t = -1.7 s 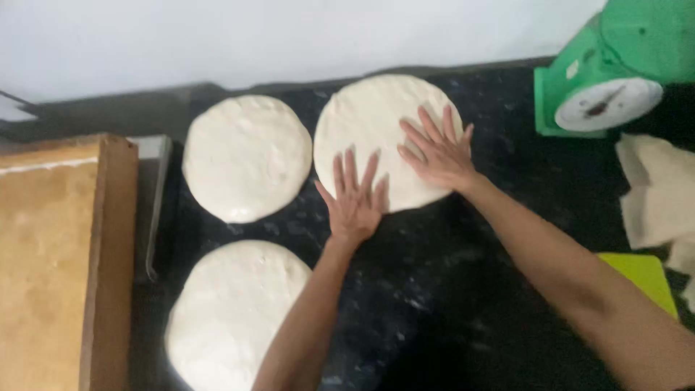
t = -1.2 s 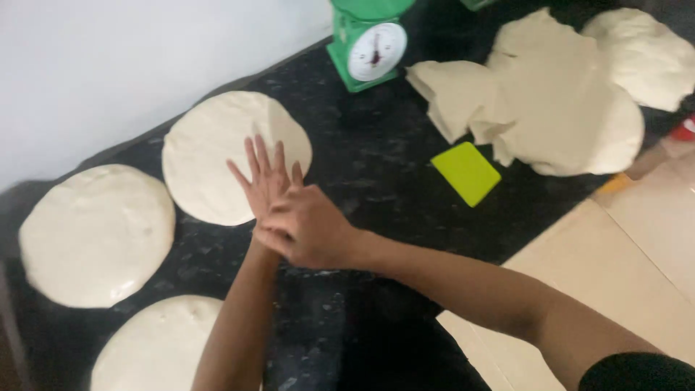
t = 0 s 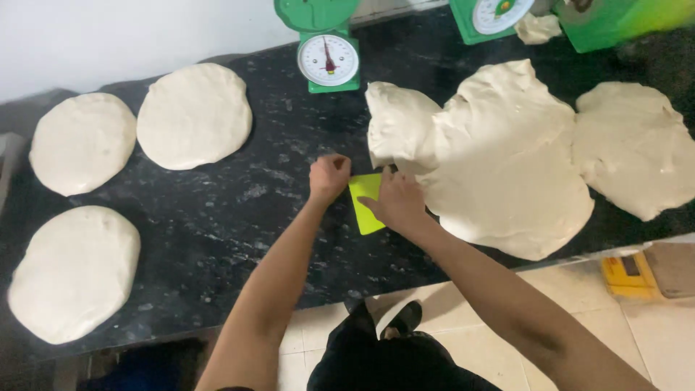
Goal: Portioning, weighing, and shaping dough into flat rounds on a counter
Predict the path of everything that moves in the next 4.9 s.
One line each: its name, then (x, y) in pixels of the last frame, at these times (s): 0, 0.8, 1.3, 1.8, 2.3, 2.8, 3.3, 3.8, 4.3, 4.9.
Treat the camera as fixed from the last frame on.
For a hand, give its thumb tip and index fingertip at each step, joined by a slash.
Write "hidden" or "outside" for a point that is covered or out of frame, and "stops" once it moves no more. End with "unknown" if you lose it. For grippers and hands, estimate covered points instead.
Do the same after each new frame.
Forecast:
yellow-green plastic dough scraper: (371, 203) (389, 101) (388, 77) (408, 74) (426, 71) (461, 115) (384, 117) (462, 145) (470, 156) (382, 159)
large portion of white dough: (402, 128) (402, 128) (404, 118) (397, 136) (385, 150) (384, 161) (369, 161) (374, 162) (352, 150) (325, 166)
left hand: (348, 161)/(348, 159) (299, 9)/(291, 7) (391, 95)/(382, 74) (393, 116)/(382, 97) (387, 144)/(375, 107) (420, 131)/(431, 108) (373, 168)/(371, 132) (397, 148)/(402, 126) (374, 124)/(378, 99) (354, 139)/(358, 141)
right hand: (361, 199)/(387, 169) (377, 94)/(392, 92) (380, 76)/(389, 74) (405, 70)/(415, 66) (424, 63)/(437, 69) (452, 111)/(468, 112) (386, 120)/(394, 122) (449, 140)/(470, 147) (472, 137)/(486, 156) (377, 154)/(387, 165)

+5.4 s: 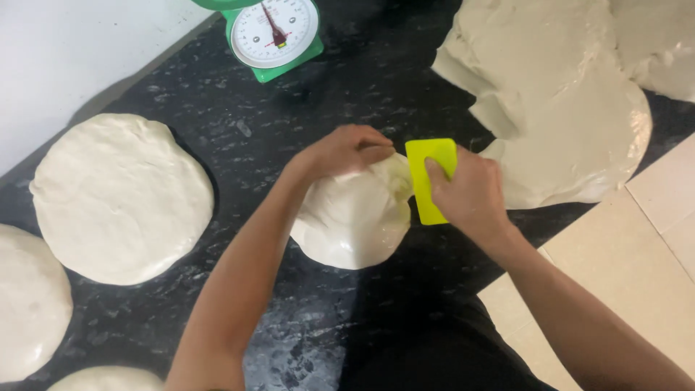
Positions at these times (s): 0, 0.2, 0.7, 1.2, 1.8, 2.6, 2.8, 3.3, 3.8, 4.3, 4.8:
yellow-green plastic dough scraper: (432, 180) (401, 163) (475, 86) (480, 95) (480, 95) (480, 95) (480, 95) (480, 95) (480, 95) (462, 92) (373, 175)
large portion of white dough: (351, 212) (350, 223) (339, 240) (342, 232) (351, 221) (385, 232) (376, 222) (365, 232) (376, 231) stops
left hand: (392, 151)/(395, 146) (384, 176)/(378, 172) (247, 211)/(256, 185) (294, 227)/(284, 224) (286, 206)/(280, 195) (364, 266)/(320, 262) (339, 226)/(322, 210) (289, 250)/(276, 240) (352, 231)/(309, 218) (371, 188)/(360, 183) (378, 187)/(368, 183)
right hand: (428, 159)/(445, 168) (400, 157)/(416, 161) (456, 66)/(497, 59) (361, 185)/(366, 171) (359, 161)/(357, 133) (409, 209)/(404, 146) (385, 193)/(378, 175) (415, 186)/(406, 140) (391, 213)/(389, 192) (450, 92)/(468, 70) (384, 176)/(398, 165)

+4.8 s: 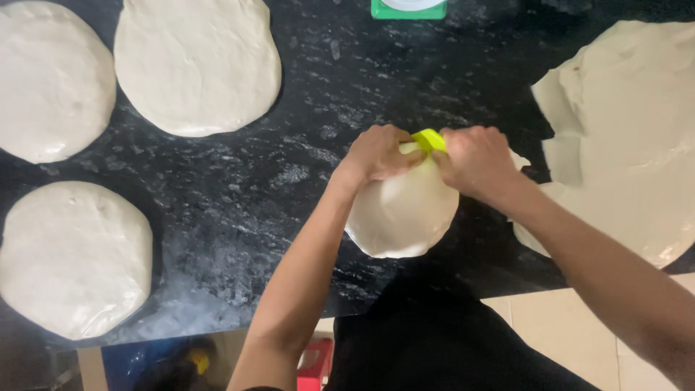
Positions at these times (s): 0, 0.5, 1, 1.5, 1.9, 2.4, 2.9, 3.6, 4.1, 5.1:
yellow-green plastic dough scraper: (430, 143) (613, 118) (632, 142) (632, 142) (632, 142) (632, 142) (632, 142) (632, 142) (632, 142) (596, 143)
large portion of white dough: (402, 202) (396, 199) (402, 204) (404, 195) outside outside outside outside outside (378, 218)
left hand: (427, 158)/(417, 152) (400, 139)/(378, 137) (347, 128)/(333, 107) (381, 183)/(344, 165) outside outside outside outside outside (433, 182)/(419, 180)
right hand: (434, 153)/(451, 151) (605, 111)/(638, 101) (427, 161)/(417, 136) (422, 166)/(423, 135) outside outside outside outside outside (576, 137)/(622, 130)

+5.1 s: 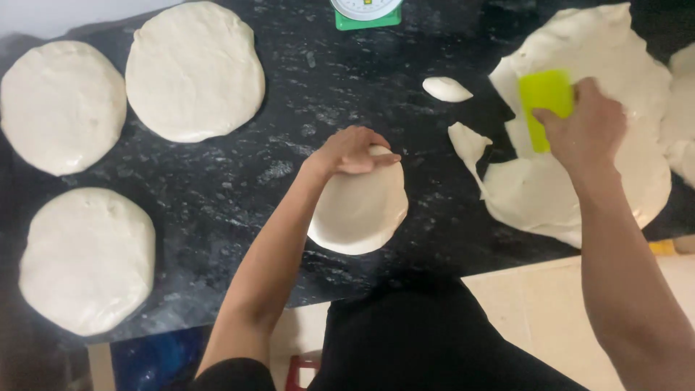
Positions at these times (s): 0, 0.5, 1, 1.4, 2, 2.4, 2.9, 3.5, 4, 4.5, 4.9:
yellow-green plastic dough scraper: (547, 109) (393, 155) (578, 101) (557, 113) (557, 113) hidden hidden hidden hidden hidden hidden
large portion of white dough: (358, 200) (360, 203) (351, 199) (360, 197) (355, 206) (253, 239) (204, 265) (219, 234) (243, 233) (228, 223) (225, 225)
left hand: (399, 156)/(391, 161) (398, 172)/(388, 160) (325, 154)/(321, 144) (344, 153)/(331, 159) (308, 181)/(312, 192) (184, 236)/(207, 231) (160, 256)/(156, 208) (150, 202)/(177, 170) (225, 210)/(219, 170) (188, 186)/(180, 153) (169, 215)/(162, 189)
right hand: (535, 110)/(575, 98) (406, 177)/(418, 172) (581, 98)/(632, 82) (373, 151)/(386, 142) (368, 178)/(382, 167) (247, 207)/(266, 203) (195, 231)/(194, 199) (201, 224)/(190, 181) (245, 215)/(244, 177) (201, 183)/(195, 150) (175, 198)/(176, 171)

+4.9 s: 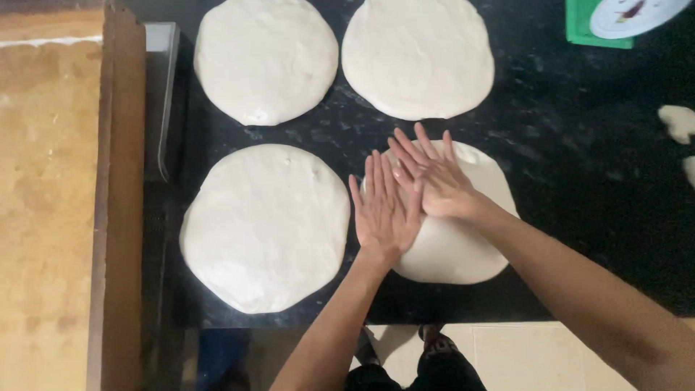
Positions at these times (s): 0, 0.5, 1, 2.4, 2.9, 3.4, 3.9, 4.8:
left hand: (421, 185)/(389, 158) (422, 225)/(400, 188) (456, 249)/(439, 209) (470, 156)/(456, 122) (437, 151)/(421, 115) (417, 214)/(387, 179) (457, 275)/(441, 232) (510, 265)/(489, 222)
right hand: (396, 171)/(391, 144) (401, 192)/(406, 161) (440, 210)/(447, 175) (460, 161)/(468, 117) (426, 143)/(430, 114) (389, 158)/(394, 125) (360, 151)/(356, 130) (459, 177)/(463, 141)

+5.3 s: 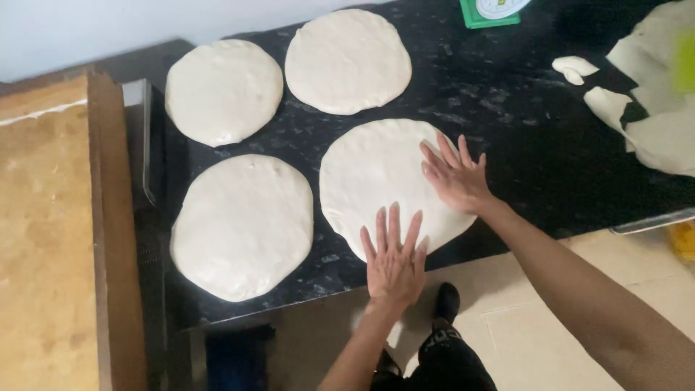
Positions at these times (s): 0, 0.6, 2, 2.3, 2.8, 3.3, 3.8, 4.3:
large portion of white dough: (400, 191) (393, 197) (392, 180) (392, 173) (396, 172) (394, 169) (390, 173) (407, 175)
left hand: (427, 244)/(420, 211) (395, 245)/(389, 209) (444, 111)/(429, 112) (403, 136)/(421, 117) (395, 117)/(407, 98) (364, 126)/(369, 100) (365, 196)/(368, 165) (596, 136)/(613, 107)
right hand: (424, 168)/(421, 146) (400, 204)/(404, 168) (444, 138)/(458, 158) (407, 142)/(424, 117) (416, 126)/(437, 107) (388, 124)/(396, 97) (433, 153)/(443, 126) outside

